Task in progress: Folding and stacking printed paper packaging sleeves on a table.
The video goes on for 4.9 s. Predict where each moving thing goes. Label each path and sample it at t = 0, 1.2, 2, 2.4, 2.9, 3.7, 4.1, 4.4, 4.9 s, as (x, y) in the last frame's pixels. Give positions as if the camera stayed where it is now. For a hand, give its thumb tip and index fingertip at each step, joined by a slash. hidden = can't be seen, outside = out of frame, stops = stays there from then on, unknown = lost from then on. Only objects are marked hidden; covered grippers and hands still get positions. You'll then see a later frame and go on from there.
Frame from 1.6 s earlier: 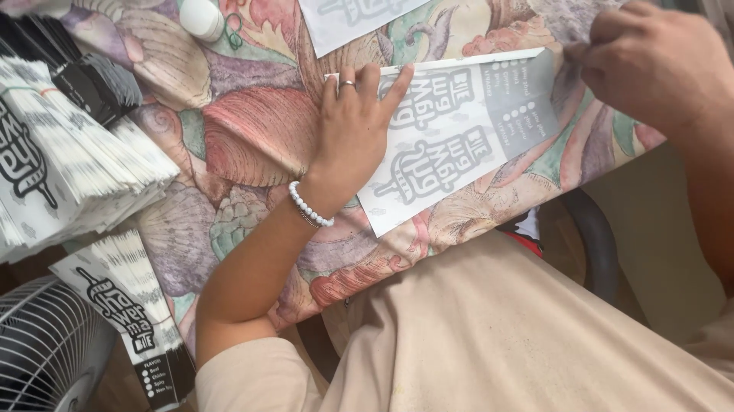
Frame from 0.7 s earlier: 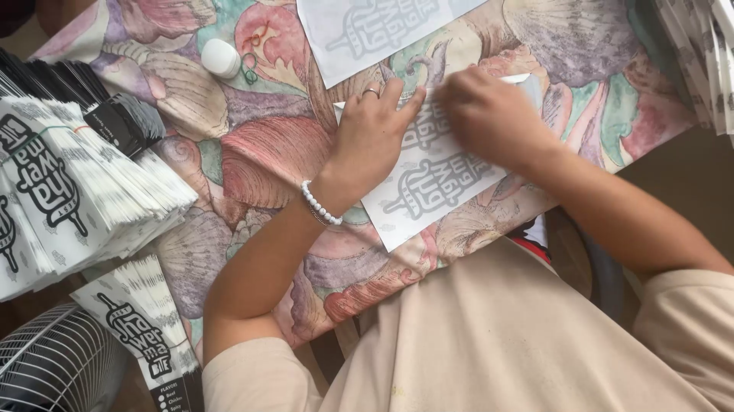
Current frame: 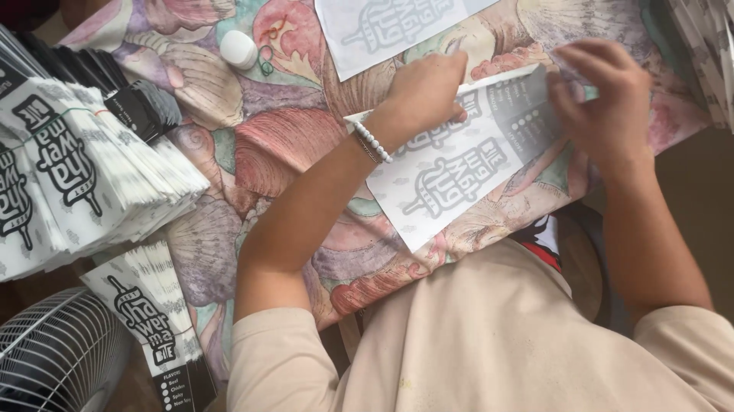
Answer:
printed paper shawarma sleeve: (459, 154) (459, 126) stops
left hand: (468, 120)/(456, 90) (369, 128)/(361, 102) (368, 156)/(371, 150) (378, 179)/(379, 173) (371, 176)/(376, 173) (369, 180)/(376, 176) (364, 181)/(374, 181) (366, 184)/(375, 181) (359, 183)/(373, 183)
right hand: (554, 71)/(555, 49) (450, 76)/(446, 73) (431, 193)/(421, 178) (424, 187)/(420, 180) (425, 173)/(413, 171) (474, 160)/(464, 156) (470, 160)/(465, 154) (398, 150)/(381, 136) (510, 98)/(521, 120)

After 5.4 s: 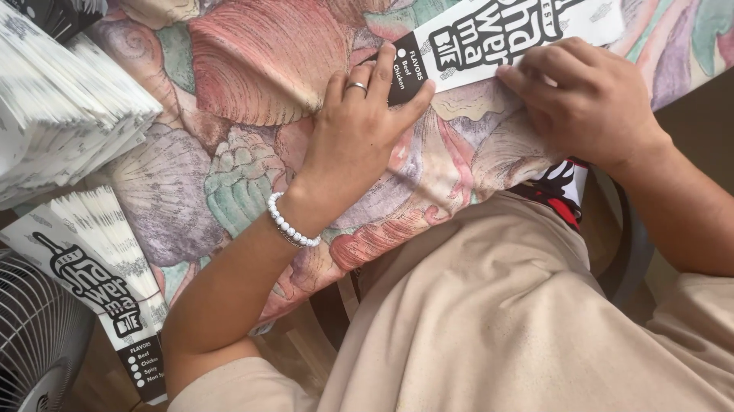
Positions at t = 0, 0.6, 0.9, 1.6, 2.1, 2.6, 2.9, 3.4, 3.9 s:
printed paper shawarma sleeve: (505, 37) (499, 31) (507, 24) (508, 15) (514, 14) (520, 2) (506, 8) (514, 43) (527, 61)
left hand: (379, 109)/(430, 81) (402, 112)/(417, 88) (370, 107)/(421, 81) (400, 107)/(437, 77) (408, 104)/(437, 80) (409, 55)/(415, 45) (386, 40)/outside (365, 39)/(369, 29) (409, 41)/outside
right hand: (530, 70)/(502, 73) (508, 37)/(471, 13) (507, 10)/(461, 4) (574, 63)/(551, 59) (500, 27)/outside outside outside unknown

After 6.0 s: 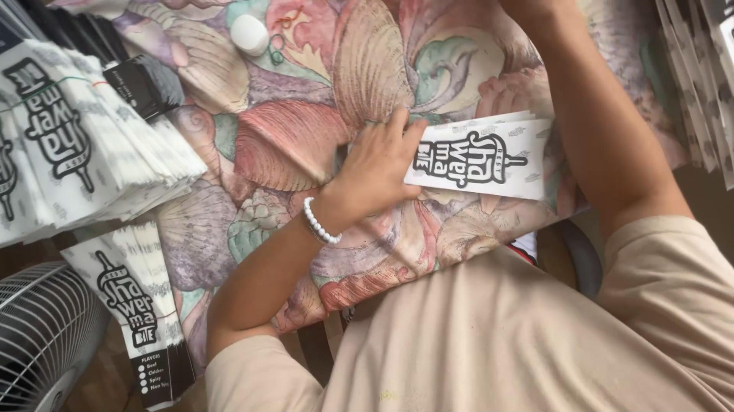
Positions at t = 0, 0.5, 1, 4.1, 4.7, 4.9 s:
printed paper shawarma sleeve: (459, 160) outside outside outside (356, 2) (356, 2)
printed paper shawarma sleeve: hidden (572, 12) (503, 51) (478, 112) (469, 124) (467, 124)
folded black-and-white paper sleeves: (464, 143) outside outside outside (356, 2) (356, 2)
left hand: (419, 188)/(425, 118) (387, 27)/outside (403, 3)/outside (383, 3)/(378, 4) (398, 68)/(400, 51) (396, 56)/(392, 52)

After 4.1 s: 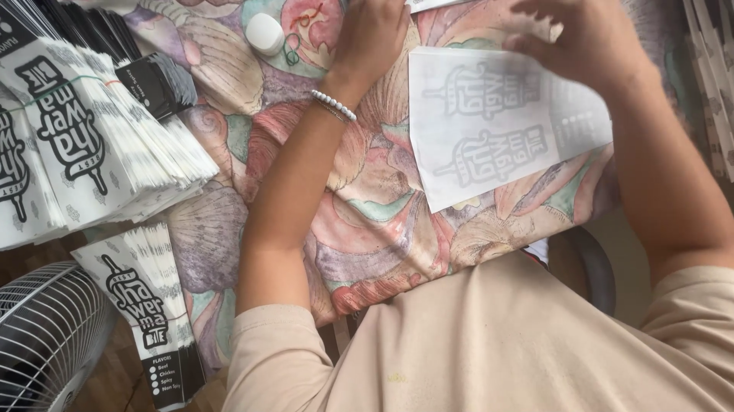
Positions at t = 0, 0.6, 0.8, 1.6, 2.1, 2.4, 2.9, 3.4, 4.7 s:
printed paper shawarma sleeve: (422, 3) (385, 8) stops
printed paper shawarma sleeve: (505, 120) (495, 132) (493, 133) (490, 137) (487, 136) (492, 139) (495, 138) (497, 141) (489, 137)
folded black-and-white paper sleeves: (422, 3) (385, 8) stops
left hand: (411, 6)/(406, 8) (423, 74)/(426, 56) (422, 62)/(418, 58) (431, 63)/(423, 69) (397, 51)/(403, 52) (434, 91)/(456, 61) (431, 94)/(467, 62) (439, 94)/(482, 68) (437, 90)/(482, 63)
right hand: (505, 48)/(514, 21) (477, 74)/(471, 52) (492, 65)/(482, 54) (512, 75)/(470, 71) (514, 74)/(469, 68) (524, 87)/(489, 71) (579, 84)/(543, 69) (578, 90)/(539, 74) (576, 96)/(564, 85)

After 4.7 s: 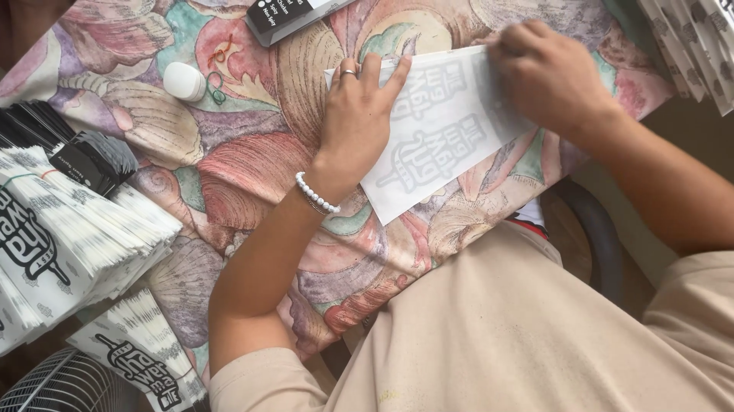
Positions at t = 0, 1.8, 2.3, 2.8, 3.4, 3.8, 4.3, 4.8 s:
printed paper shawarma sleeve: (436, 126) (426, 91) (452, 87) (455, 100) (451, 102) stops
left hand: (368, 96)/(403, 58) (336, 96)/(335, 82) (366, 146)/(367, 140) (364, 158)/(371, 151) (362, 157)/(370, 148) (362, 157)/(369, 159) (367, 158)/(372, 152) (363, 156)/(371, 150)
right hand: (509, 64)/(495, 55) (411, 76)/(403, 76) (422, 163)/(414, 149) (419, 150)/(404, 144) (440, 147)/(415, 141) (454, 135)/(437, 134) (483, 126)/(473, 122) (498, 119)/(487, 123)

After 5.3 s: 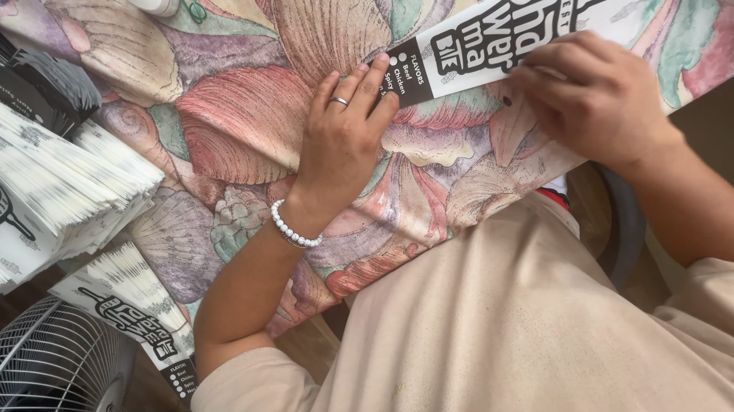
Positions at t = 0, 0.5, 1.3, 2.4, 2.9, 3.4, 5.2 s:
printed paper shawarma sleeve: (495, 39) (495, 39) (496, 42) (492, 37) (499, 38) (497, 37) (152, 66)
left hand: (377, 106)/(394, 98) (380, 110)/(394, 116) (374, 113)/(413, 100) (379, 116)/(413, 99) (377, 113)/(439, 83) (383, 111)/(439, 83) (145, 128)/(139, 128)
right hand: (518, 78)/(507, 76) (517, 75)/(503, 78) (553, 68)/(532, 69) unknown

